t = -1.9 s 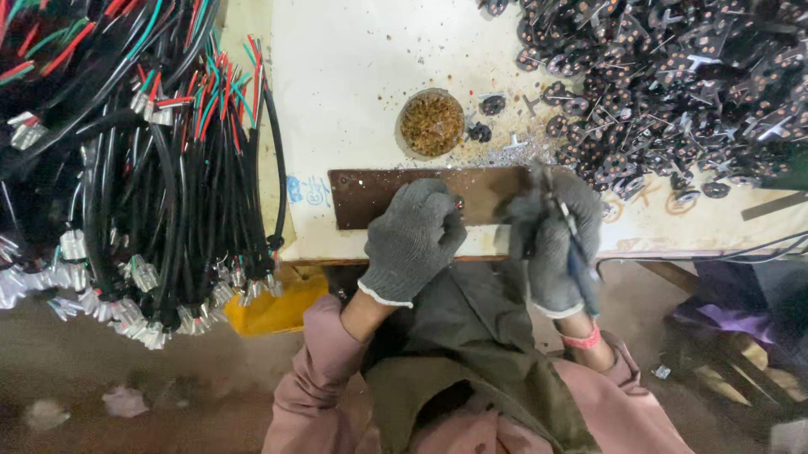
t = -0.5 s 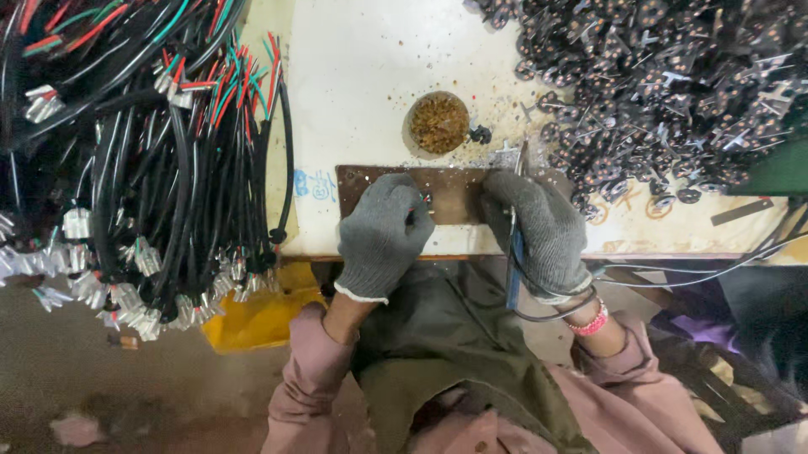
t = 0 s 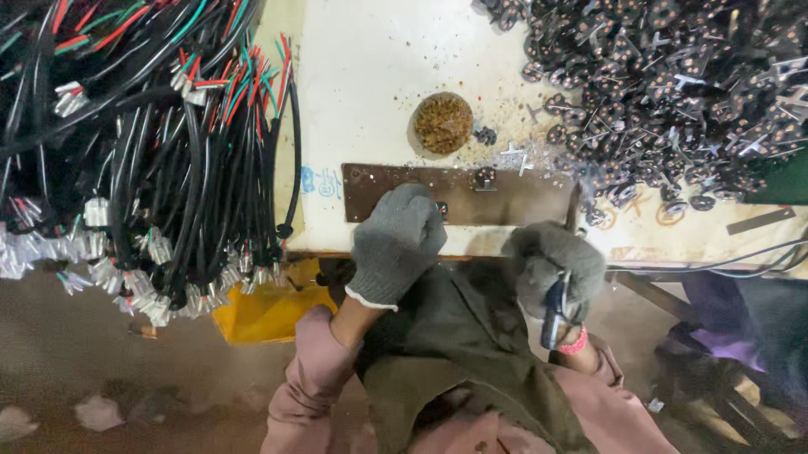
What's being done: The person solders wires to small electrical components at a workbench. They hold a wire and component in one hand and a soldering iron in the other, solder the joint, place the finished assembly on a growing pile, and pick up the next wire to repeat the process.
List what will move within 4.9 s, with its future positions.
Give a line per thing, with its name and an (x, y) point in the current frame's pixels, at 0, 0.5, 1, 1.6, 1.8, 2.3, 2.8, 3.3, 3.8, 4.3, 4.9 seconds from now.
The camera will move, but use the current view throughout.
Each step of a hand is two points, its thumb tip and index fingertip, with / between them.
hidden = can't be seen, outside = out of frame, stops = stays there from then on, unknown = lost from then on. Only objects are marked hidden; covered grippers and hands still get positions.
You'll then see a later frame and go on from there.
blue-handled soldering iron: (563, 271) (505, 240) (549, 241) (548, 227) (546, 229) (562, 253) (550, 282) (523, 267) (529, 266) (514, 278) (530, 273)
black cable with colored wires and round switch part: (441, 211) (426, 231) (412, 250) hidden hidden hidden hidden hidden hidden hidden hidden
black cable with red and green wires: (297, 151) (297, 151) (297, 151) (297, 151) (287, 141) (469, 235) (470, 258) (450, 238) (463, 249) (455, 247) (468, 262)
left hand: (433, 213)/(431, 213) (460, 238)/(459, 220) (408, 260)/(401, 247) (318, 179)/(297, 157) (304, 188)/(289, 165) (444, 269)/(455, 262) (451, 288)/(461, 261) (442, 254)/(444, 242) (453, 260)/(454, 242) (451, 257)/(450, 247) (461, 268)/(459, 263)
right hand: (532, 231)/(531, 211) (491, 220)/(497, 201) (521, 216)/(539, 197) (518, 203)/(531, 177) (519, 202)/(539, 177) (528, 235)/(520, 218) (502, 241)/(514, 231) (484, 250)/(501, 231) (474, 254)/(507, 228) (475, 262)/(493, 232) (483, 254)/(516, 234)

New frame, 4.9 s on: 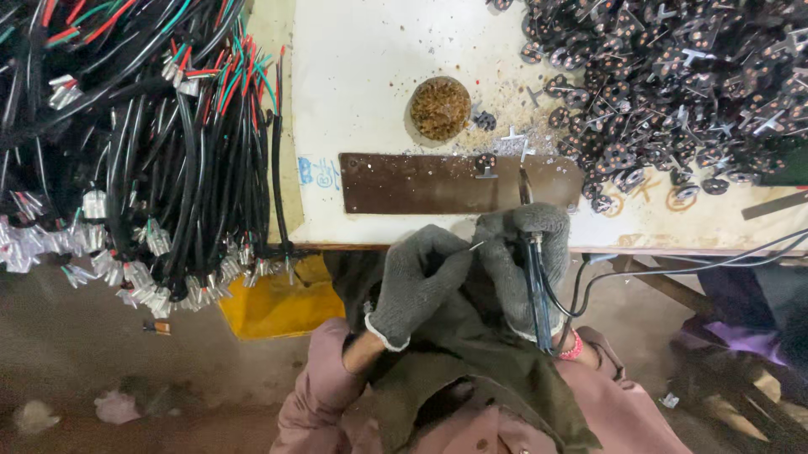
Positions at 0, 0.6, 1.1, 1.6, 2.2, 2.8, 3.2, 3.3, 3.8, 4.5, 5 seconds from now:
blue-handled soldering iron: (534, 262) (550, 246) (531, 225) (539, 265) (524, 268) (524, 270) (521, 274) (521, 271) (521, 268) (518, 267) (524, 260)
black cable with red and green wires: (467, 250) (438, 191) (414, 167) (446, 186) (450, 185) (452, 186) hidden hidden hidden hidden (455, 185)
left hand: (463, 258)/(461, 254) (443, 210)/(435, 207) (426, 187)/(413, 183) (452, 215)/(444, 210) (456, 212)/(449, 205) (459, 215)/(451, 210) (462, 215)/(450, 218) (462, 214)/(448, 216) (461, 211)/(447, 213) (459, 218)/(450, 217) (461, 209)/(449, 213)
right hand: (485, 244)/(518, 223) (510, 216)/(534, 195) (521, 192)/(516, 189) (493, 243)/(503, 218) (500, 256)/(503, 238) (499, 258)/(501, 241) (499, 261)/(501, 242) (498, 259)/(500, 240) (497, 255)/(499, 235) (489, 258)/(494, 242) (492, 249)/(497, 232)

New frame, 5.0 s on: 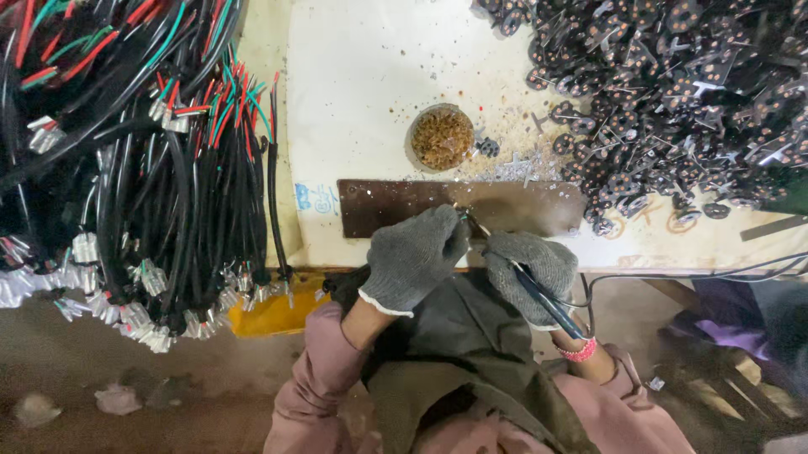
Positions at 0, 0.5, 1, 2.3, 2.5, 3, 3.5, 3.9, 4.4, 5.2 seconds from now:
blue-handled soldering iron: (523, 275) (519, 275) (550, 265) (481, 284) (492, 304) (509, 280) (529, 267) (539, 264) (537, 262) (543, 255)
black cable with red and green wires: (457, 217) (457, 216) (453, 223) (450, 221) (449, 224) (450, 239) (451, 236) (455, 235) (453, 227) (472, 225)
small round black switch component: (462, 212) (462, 212) (462, 233) (473, 220) (473, 224) (462, 220) (447, 234) (456, 239) (452, 221) (473, 224)
left hand: (461, 225)/(448, 229) (458, 223)/(445, 230) (446, 229)/(437, 235) (463, 228)/(448, 224) (456, 224)/(444, 225) (442, 254)/(444, 230) (451, 255)/(452, 240) (449, 258)/(451, 238) (450, 241)/(446, 230) (468, 238)/(467, 232)
right hand: (491, 262)/(496, 246) (493, 262)/(499, 245) (532, 259)/(531, 249) (478, 269)/(473, 255) (488, 267)/(478, 258) (476, 252)/(484, 241) (475, 248)/(508, 220) (486, 248)/(515, 219) (484, 246)/(516, 221) (483, 232)/(525, 211)

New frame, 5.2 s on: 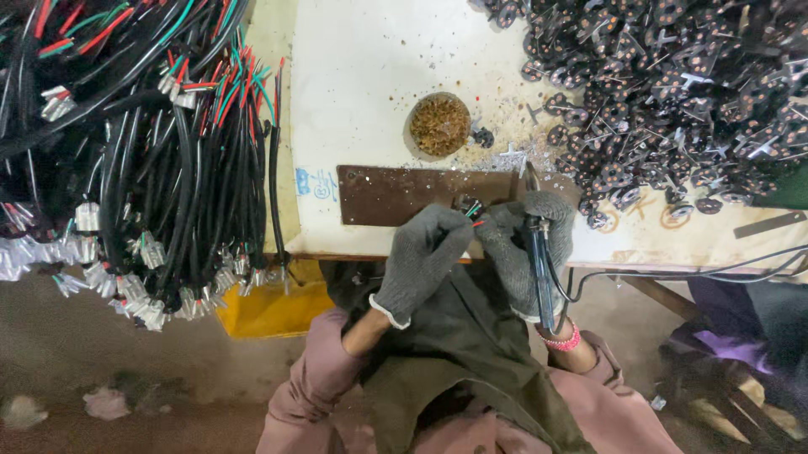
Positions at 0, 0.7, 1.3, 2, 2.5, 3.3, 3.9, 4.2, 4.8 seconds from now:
blue-handled soldering iron: (539, 252) (543, 255) (506, 257) (523, 257) (509, 260) (499, 254) (496, 262) (496, 261) (511, 293)
black cable with red and green wires: (470, 222) (391, 156) (461, 228) (457, 231) (457, 230) (449, 233) stops
small round black switch component: (468, 206) (383, 122) (464, 214) (456, 217) (458, 218) (452, 221) stops
left hand: (466, 234)/(464, 229) (407, 153)/(401, 150) (454, 245)/(450, 230) (443, 249)/(452, 227) (442, 252)/(450, 227) (440, 251)/(444, 230) (436, 252)/(444, 235) (428, 254)/(443, 235) (441, 252)/(443, 233)
right hand: (481, 230)/(521, 208) (503, 228)/(526, 216) (480, 237)/(480, 217) (478, 245)/(490, 220) (473, 240)/(482, 220) (469, 241)/(474, 219) (468, 243)/(469, 220) (467, 243)/(468, 223) (488, 283)/(493, 257)

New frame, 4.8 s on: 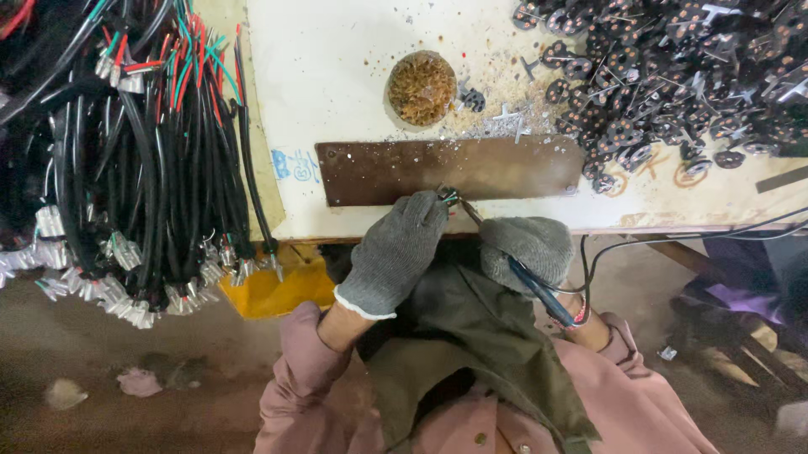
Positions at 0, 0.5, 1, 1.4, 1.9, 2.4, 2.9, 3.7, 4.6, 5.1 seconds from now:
blue-handled soldering iron: (513, 264) (497, 263) (506, 263) (574, 250) (548, 245) (524, 221) (485, 225) (508, 210) (499, 228) (502, 223)
small round black switch component: (448, 195) (447, 194) (446, 195) (444, 196) (444, 194) (445, 196) (445, 193) (444, 195) (456, 182) (459, 177)
left hand: (437, 225)/(438, 205) (434, 227)/(436, 205) (437, 231)/(439, 206) (433, 231)/(434, 212) (430, 232)/(434, 210) (430, 235)/(436, 209) (437, 242)/(440, 218) (431, 232)/(436, 207) (445, 210)/(446, 195) (452, 206)/(449, 190)
right hand: (488, 254)/(492, 227) (481, 254)/(479, 234) (484, 262)/(480, 231) (540, 235)/(537, 222) (524, 229)/(516, 216) (493, 203)/(494, 184) (463, 202)/(469, 175) (467, 202)/(482, 167) (463, 204)/(474, 182) (466, 207)/(480, 183)

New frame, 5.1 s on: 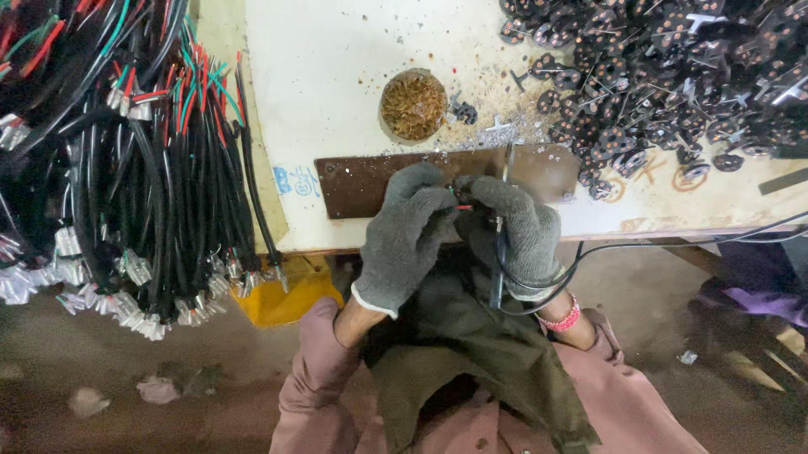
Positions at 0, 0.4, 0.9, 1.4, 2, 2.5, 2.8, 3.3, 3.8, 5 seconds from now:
blue-handled soldering iron: (501, 231) (503, 228) (517, 229) (512, 265) (515, 262) (518, 266) (512, 264) (512, 257) (514, 265) (523, 222)
black cable with red and green wires: (456, 208) (454, 197) (453, 198) (455, 200) (455, 198) (455, 199) (454, 200) (457, 196) (456, 201) (391, 200)
small round black switch component: (457, 187) (460, 186) (457, 190) (457, 195) (458, 192) (460, 196) (458, 196) (460, 192) (461, 198) (405, 180)
left hand: (451, 216)/(447, 200) (450, 214)/(447, 198) (449, 206)/(445, 194) (455, 217)/(451, 199) (458, 212)/(451, 198) (458, 217)/(449, 204) (459, 217)/(450, 207) (459, 210)/(449, 202) (457, 213)/(445, 214) (397, 187)/(395, 191)
right hand: (466, 216)/(478, 192) (462, 213)/(480, 188) (473, 220)/(491, 193) (487, 250)/(494, 230) (493, 241)/(494, 236) (495, 249)/(496, 237) (489, 252)/(490, 242) (487, 241)/(491, 230) (487, 248)/(488, 234) (512, 203)/(493, 173)

